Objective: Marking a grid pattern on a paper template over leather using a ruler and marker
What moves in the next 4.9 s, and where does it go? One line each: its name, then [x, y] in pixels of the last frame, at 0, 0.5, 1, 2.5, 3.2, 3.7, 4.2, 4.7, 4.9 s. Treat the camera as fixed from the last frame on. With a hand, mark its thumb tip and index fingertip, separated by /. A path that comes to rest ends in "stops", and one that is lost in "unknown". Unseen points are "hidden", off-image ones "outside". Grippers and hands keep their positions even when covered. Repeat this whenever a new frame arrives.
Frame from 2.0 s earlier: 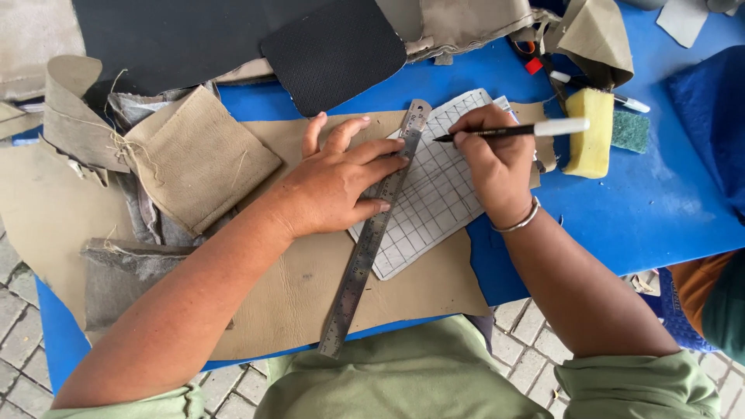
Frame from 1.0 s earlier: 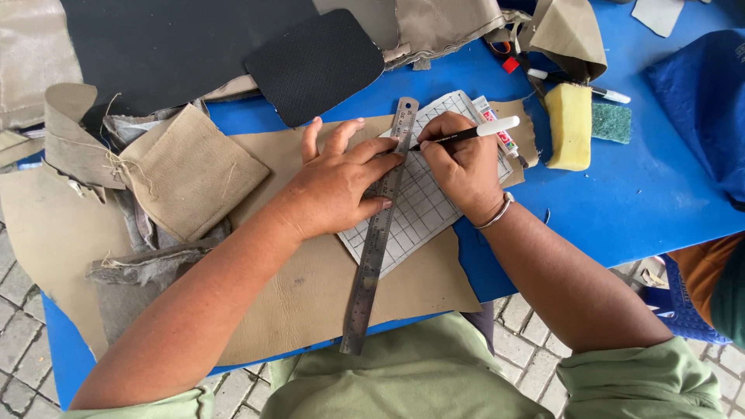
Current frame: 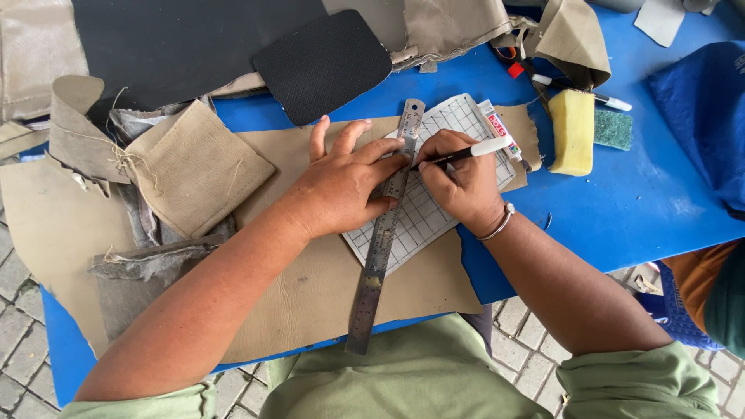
steel ruler: [385, 226] [379, 222] [375, 220] [376, 220] [386, 219] [386, 220] [387, 218] [396, 217] [399, 218]
black marker with white cap: [463, 154] [472, 139] [462, 143] [480, 134] [472, 133] [469, 139] [487, 124] [479, 125] [478, 125]
left hand: [392, 204]/[401, 164] [385, 201]/[389, 158] [383, 200]/[388, 156] [385, 197]/[393, 156] [396, 196]/[401, 154] [395, 196]/[400, 156] [397, 194]/[404, 153] [404, 193]/[411, 151] [407, 193]/[413, 151]
right hand: [422, 164]/[418, 161] [431, 138]/[425, 133] [423, 143]/[419, 134] [440, 133]/[433, 126] [436, 133]/[431, 127] [431, 141]/[427, 138] [449, 125]/[443, 118] stops

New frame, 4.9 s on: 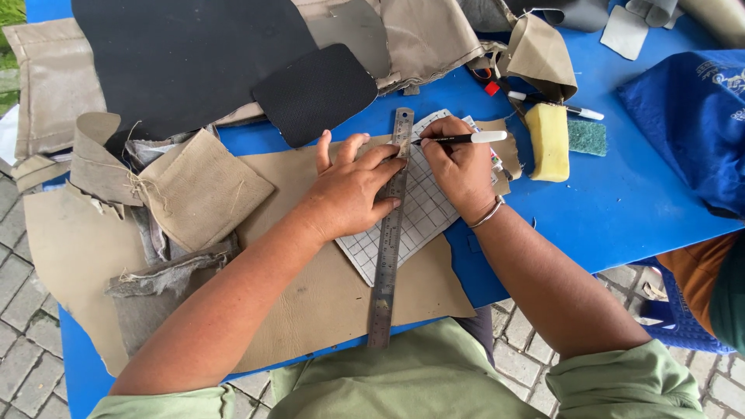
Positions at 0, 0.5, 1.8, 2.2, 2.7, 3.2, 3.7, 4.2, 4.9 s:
steel ruler: [391, 228] [398, 227] [410, 226] [411, 226] [412, 226] [411, 224] [472, 162] [466, 177] [467, 159]
black marker with white cap: [459, 139] [458, 140] [469, 131] [468, 131] [470, 130] [423, 243] [504, 211] [511, 210] [512, 195]
left hand: [397, 203]/[400, 165] [401, 204]/[402, 165] [413, 201]/[414, 161] [414, 200]/[414, 162] [414, 200]/[415, 161] [415, 288]/[400, 238] [396, 319]/[386, 263] [352, 327]/[340, 282] [359, 328]/[345, 275]
right hand: [428, 140]/[423, 135] [428, 141]/[423, 136] [438, 133]/[435, 129] [437, 132]/[434, 128] [441, 136]/[437, 135] [408, 245]/[402, 202] [518, 208]/[499, 167] [519, 204]/[498, 173] [502, 191]/[496, 166]

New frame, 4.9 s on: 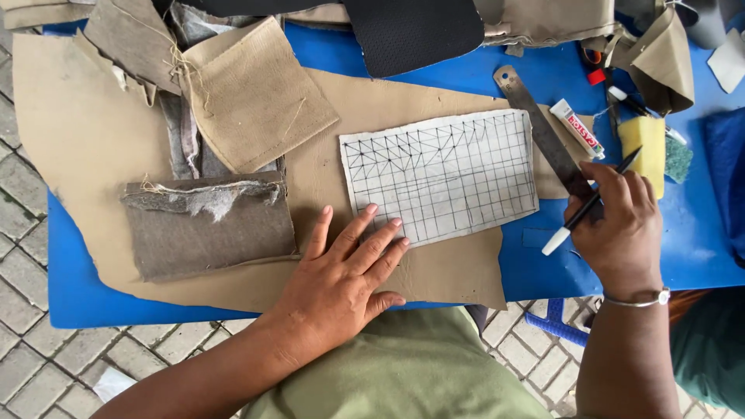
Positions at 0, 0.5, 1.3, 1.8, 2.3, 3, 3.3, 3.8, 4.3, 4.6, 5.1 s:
steel ruler: [554, 149] [575, 118] [484, 177] [448, 211] [437, 208] [444, 208] [446, 208] [447, 209] [450, 212] [460, 217] [471, 216]
black marker with white cap: [591, 201] [628, 201] [544, 222] [537, 216] [465, 161] [429, 184] [425, 186] [434, 179] [491, 217] [502, 190] [484, 236]
left hand: [407, 298]/[407, 241] [384, 231]/[395, 213] [419, 276]/[409, 217] [412, 270]/[400, 208] [412, 270]/[395, 207] [413, 270]/[397, 203] [413, 271]/[397, 204] [413, 270]/[396, 206] [414, 283]/[405, 218] [386, 225]/[382, 173] [411, 273]/[406, 225]
right hand: [580, 193]/[588, 166] [602, 194]/[625, 157] [524, 206]/[526, 182] [491, 198]/[461, 167] [434, 150]/[404, 153] [387, 171]/[386, 162] [382, 175]/[381, 163] [394, 165]/[394, 153] [465, 199]/[448, 164] [461, 164]/[449, 151] [470, 223]/[459, 203]

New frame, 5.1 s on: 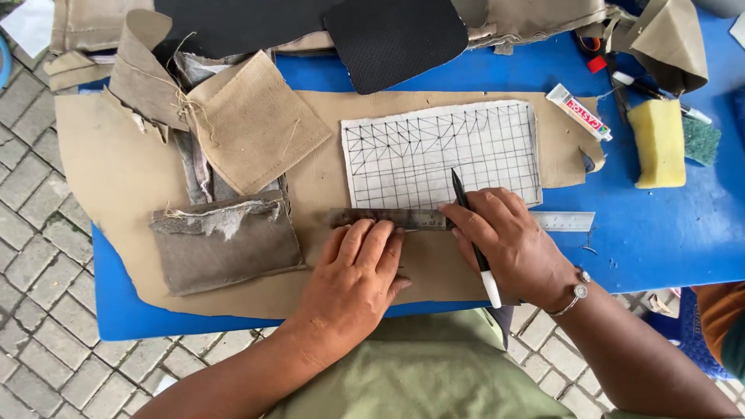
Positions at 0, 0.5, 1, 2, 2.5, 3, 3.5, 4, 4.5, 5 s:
steel ruler: [460, 220] [461, 209] [458, 199] [453, 199] [453, 199] [453, 199] [453, 198] [453, 198] [446, 189] [459, 187]
black marker with white cap: [476, 239] [478, 228] [438, 188] [430, 198] [446, 197] [448, 190] [457, 197] [480, 177] [491, 215] [484, 118]
white grid paper template: [441, 162] [439, 164] [439, 163] [435, 162] [435, 162] [435, 162] [435, 162] [435, 162] [427, 152] [430, 148]
left hand: [408, 279]/[398, 232] [420, 276]/[406, 225] [420, 262]/[395, 204] [417, 262]/[393, 202] [417, 262]/[396, 203] [418, 262]/[396, 202] [418, 262]/[396, 203] [416, 262]/[398, 203] [415, 232]/[398, 172] [433, 232]/[419, 166]
right hand: [464, 226]/[447, 208] [471, 212]/[449, 200] [403, 181]/[397, 163] [396, 191]/[389, 178] [408, 188]/[402, 177] [414, 183]/[408, 170] [422, 189]/[414, 179] [439, 169]/[433, 158] [463, 203]/[457, 181] [439, 121]/[434, 110]

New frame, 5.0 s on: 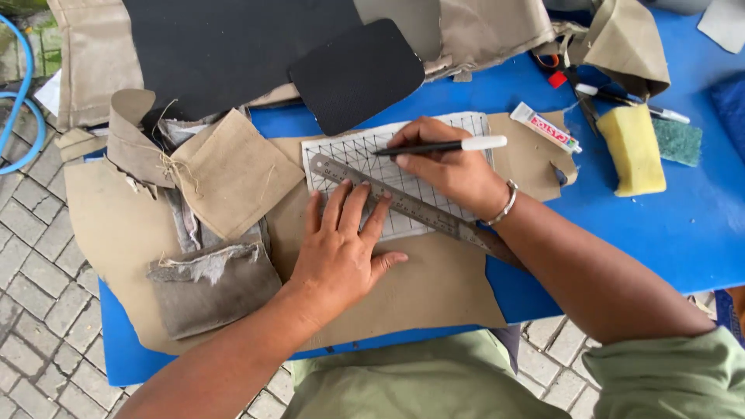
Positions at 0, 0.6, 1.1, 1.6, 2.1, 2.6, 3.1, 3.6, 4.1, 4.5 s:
black marker with white cap: [440, 147] [431, 161] [428, 167] [425, 164] [422, 179] [434, 180] [430, 163] [419, 177] [416, 183] [425, 188]
left hand: [407, 258]/[387, 196] [406, 252]/[390, 190] [403, 249]/[389, 194] [399, 250]/[388, 196] [401, 249]/[388, 195] [400, 250]/[389, 195] [395, 260]/[382, 206] stops
right hand: [398, 153]/[393, 143] [392, 166]/[388, 157] [388, 170]/[388, 164] [388, 170]/[386, 162] [388, 178]/[386, 168] [396, 181]/[396, 172] [391, 166]/[385, 156] [387, 179]/[375, 169] [381, 184]/[373, 172] [390, 190]/[384, 182]

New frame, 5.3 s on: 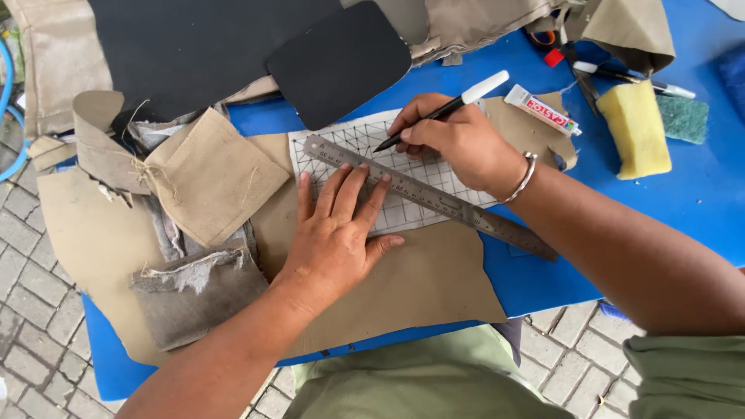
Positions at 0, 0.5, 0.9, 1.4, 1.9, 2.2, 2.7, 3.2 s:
steel ruler: [431, 199] [428, 197] [427, 192] [428, 188] [426, 189] [427, 188] [428, 189] [426, 182]
black marker with white cap: [441, 113] [454, 129] [455, 130] [448, 140] [440, 146] [437, 147] [449, 153] [455, 136]
right hand: [407, 135]/[393, 134] [411, 141]/[400, 136] [415, 140]/[402, 135] [410, 150]/[400, 143] [404, 153]/[393, 144] [402, 154]/[391, 145] [409, 160]/[403, 154] [415, 142]/[406, 130]

